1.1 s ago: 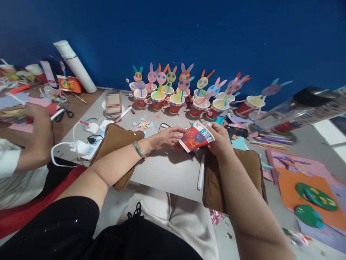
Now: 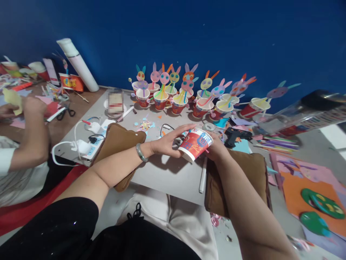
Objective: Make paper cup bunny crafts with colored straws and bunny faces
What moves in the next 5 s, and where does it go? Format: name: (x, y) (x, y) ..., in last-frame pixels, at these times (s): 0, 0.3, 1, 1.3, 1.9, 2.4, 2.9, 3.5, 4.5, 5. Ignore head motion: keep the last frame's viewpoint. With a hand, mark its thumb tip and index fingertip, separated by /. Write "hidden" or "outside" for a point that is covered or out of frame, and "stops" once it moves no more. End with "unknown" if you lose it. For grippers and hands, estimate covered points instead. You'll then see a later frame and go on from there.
red paper cup: (195, 144) (194, 146) (194, 147) (195, 151) (196, 155) (197, 150) (197, 145) (196, 146) (209, 164) (213, 161)
bundle of blue, green and pink straws: hidden hidden hidden hidden (196, 133) (204, 131) hidden hidden (219, 156) (224, 158)
left hand: (183, 157)/(197, 126) (181, 159)/(196, 125) (181, 161)/(194, 131) (182, 166)/(198, 134) (185, 165)/(200, 140) (184, 165)/(196, 135) (187, 158)/(191, 134) (185, 159)/(190, 133) (181, 167)/(196, 159) (189, 166)/(210, 145)
right hand: (192, 136)/(194, 134) (191, 138)/(192, 136) (192, 133)/(192, 137) (196, 132)/(192, 136) (200, 131)/(197, 134) (197, 134)/(198, 136) (197, 136)/(200, 138) (197, 137)/(198, 137) (208, 161)/(208, 162) (211, 159)/(212, 162)

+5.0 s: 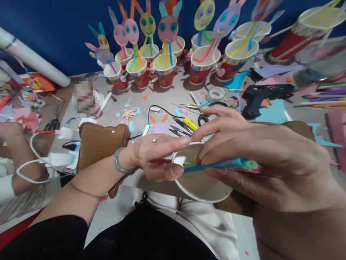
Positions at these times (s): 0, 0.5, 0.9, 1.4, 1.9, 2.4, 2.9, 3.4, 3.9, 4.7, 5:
red paper cup: (202, 176) (202, 169) (192, 157) (188, 161) (190, 147) (189, 139) (185, 136) (170, 150) stops
bundle of blue, green and pink straws: (227, 165) (216, 162) (204, 128) (192, 130) (195, 122) (192, 120) (190, 117) (175, 135) (169, 140) (167, 139) (165, 140)
left hand: (172, 174)/(198, 140) (172, 160)/(189, 136) (181, 172)/(190, 136) (180, 174)/(193, 143) (180, 153)/(190, 132) (177, 146)/(183, 124) (175, 149)/(188, 130) (178, 138)/(180, 128) (179, 137)/(171, 133) (175, 129)/(170, 127) (173, 133)/(166, 129)
right hand: (203, 166)/(200, 178) (199, 163)/(193, 173) (192, 142)/(192, 142) (185, 143)/(185, 142) (192, 131)/(200, 126) (188, 125)/(198, 127) (185, 123)/(197, 126) (172, 136)/(182, 137) (165, 135)/(183, 141) (180, 148)/(186, 149) (180, 147)/(189, 148)

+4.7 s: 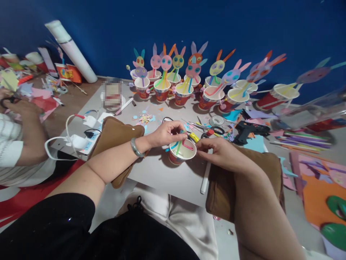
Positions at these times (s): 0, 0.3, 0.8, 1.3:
left hand: (190, 137)/(183, 136) (189, 140)/(181, 136) (189, 140)/(182, 134) (187, 143)/(180, 134)
right hand: (191, 152)/(193, 155) (190, 152)/(195, 155) (189, 153)/(195, 148) (189, 152)/(188, 150)

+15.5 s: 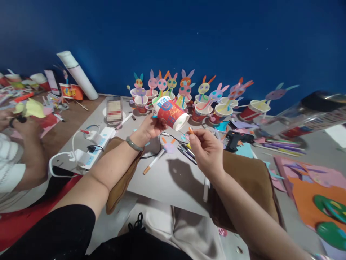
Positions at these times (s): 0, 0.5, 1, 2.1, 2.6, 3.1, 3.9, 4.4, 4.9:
red paper cup: hidden (175, 120) (182, 143) (171, 153) (180, 159) (180, 159) (180, 164) (177, 150) (172, 150)
bundle of blue, green and pink straws: hidden hidden hidden (175, 127) (177, 135) (179, 137) (180, 148) (175, 126) (174, 128)
orange straw: (191, 132) (191, 139) (209, 137) (191, 124) (194, 127) (194, 128) (194, 134) hidden hidden
small black thread snips: (186, 153) (186, 153) (186, 153) (185, 150) (203, 133) (205, 130) (204, 129) (190, 141) (187, 144)
right hand: (189, 132)/(187, 135) (194, 141)/(190, 144) (207, 131)/(202, 136) (189, 154)/(189, 154) (197, 139)/(202, 139) (202, 131)/(195, 143) (197, 134)/(200, 146) (185, 141)/(193, 150) (182, 144)/(187, 151)

